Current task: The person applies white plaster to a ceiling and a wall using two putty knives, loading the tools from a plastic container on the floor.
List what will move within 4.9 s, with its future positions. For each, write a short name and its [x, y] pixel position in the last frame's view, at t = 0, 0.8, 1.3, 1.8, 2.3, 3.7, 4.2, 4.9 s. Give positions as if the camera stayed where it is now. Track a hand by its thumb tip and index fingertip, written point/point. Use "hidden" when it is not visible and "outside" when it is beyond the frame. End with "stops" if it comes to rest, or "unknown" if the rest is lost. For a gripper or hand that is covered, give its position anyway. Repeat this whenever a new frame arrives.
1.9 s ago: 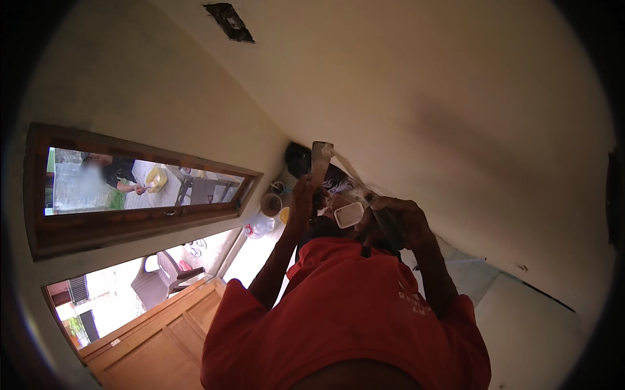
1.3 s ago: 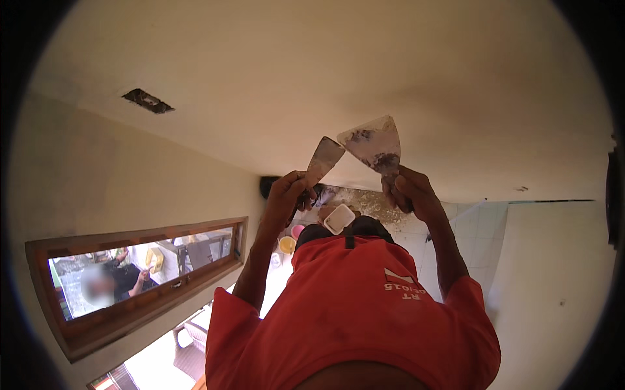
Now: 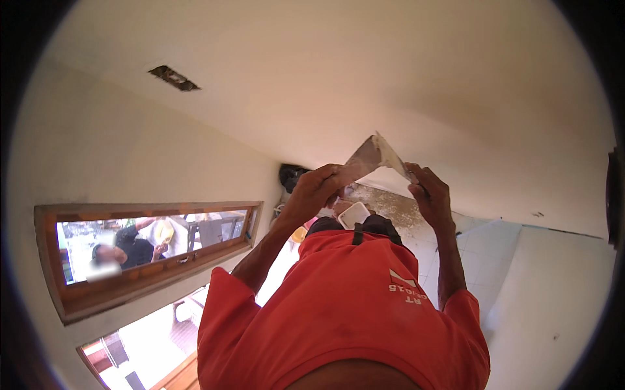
narrow putty knife: [352, 169] [352, 174] [357, 170] [346, 153] [357, 159] [345, 165] [341, 166] [349, 176]
wide putty knife with black handle: [400, 167] [398, 171] [397, 187] [420, 194] [406, 192] [518, 152] hidden hidden
left hand: [338, 178]/[347, 179] [335, 182]/[341, 187] [340, 179]/[347, 182] [331, 170]/[339, 158] [326, 170]/[346, 154] [335, 174]/[337, 169] [330, 172]/[334, 168] [336, 180]/[341, 177]
right hand: [408, 186]/[409, 164] [403, 187]/[407, 167] [399, 200]/[402, 188] [433, 205]/[420, 215] [422, 205]/[417, 218] [523, 191]/[500, 149] unknown

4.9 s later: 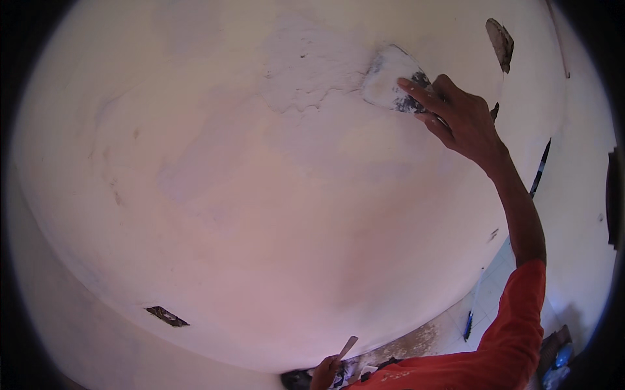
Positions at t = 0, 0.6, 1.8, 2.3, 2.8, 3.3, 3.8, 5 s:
wide putty knife with black handle: [414, 92] [410, 91] [437, 115] [460, 133] [450, 120] [403, 78] [449, 65] [441, 116]
left hand: [335, 361]/[338, 357] [342, 363]/[341, 362] [332, 369]/[332, 367] [335, 366]/[335, 364] [331, 369]/[331, 368] [340, 369]/[341, 367] [346, 365]/[345, 365] [339, 368]/[338, 369]
right hand: [423, 116]/[402, 82] [420, 108]/[399, 82] [442, 134]/[431, 102] [463, 153]/[455, 125] [466, 134]/[442, 113] [434, 77]/[391, 80] [463, 75]/[435, 62] [443, 135]/[440, 104]

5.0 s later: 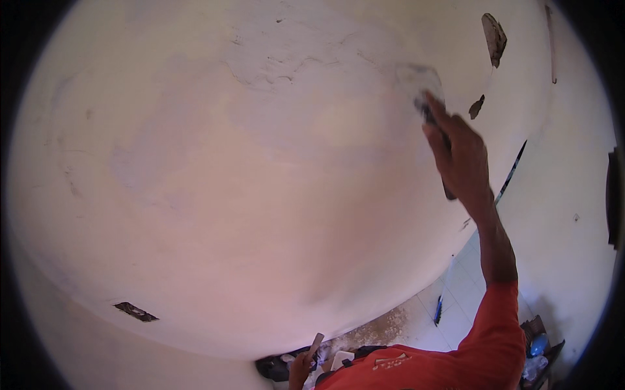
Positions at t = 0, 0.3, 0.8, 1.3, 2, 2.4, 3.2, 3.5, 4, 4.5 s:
narrow putty knife: [313, 347] [317, 344] [320, 342] [319, 343] [321, 343] [322, 338] [326, 337] [326, 334] [328, 336] [325, 341]
wide putty knife with black handle: [428, 107] [388, 111] [381, 101] [435, 82] [464, 87] [422, 52] [446, 123] [433, 120] [472, 98] [464, 67]
left hand: [310, 356]/[309, 356] [312, 354]/[311, 354] [315, 352]/[314, 352] [315, 350]/[314, 347] [320, 347]/[319, 345] [318, 346]/[317, 344] [320, 347]/[320, 346] [320, 344]/[320, 341] [322, 334]/[323, 335] [322, 330]/[324, 331]
right hand: [428, 128]/[429, 95] [385, 136]/[388, 95] [384, 124]/[384, 82] [446, 102]/[424, 70] [469, 106]/[460, 76] [425, 76]/[420, 48] [451, 145]/[446, 123] [437, 140]/[434, 113] [471, 121]/[473, 87] [464, 87]/[463, 56]

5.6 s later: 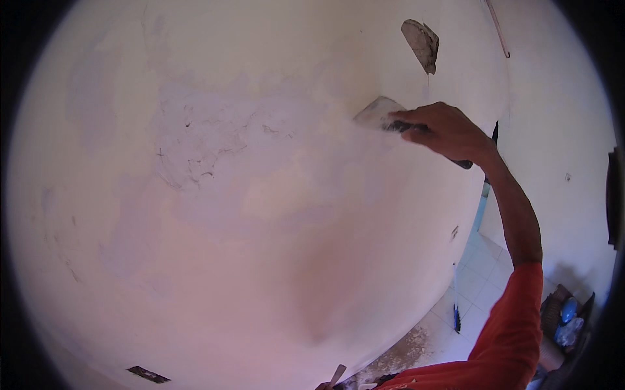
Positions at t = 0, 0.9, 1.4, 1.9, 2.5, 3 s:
wide putty knife with black handle: [397, 122] [363, 66] [372, 80] [390, 45] [392, 34] [404, 38]
left hand: [328, 372]/[330, 372] [328, 377]/[329, 375] [329, 376]/[329, 372] [333, 372]/[332, 368] [336, 377]/[335, 372] [332, 384]/[332, 379]
right hand: [404, 131]/[390, 112] [361, 81]/[364, 70] [372, 96]/[370, 70] [398, 62]/[381, 37] [389, 38]/[401, 51] [400, 44]/[403, 45]

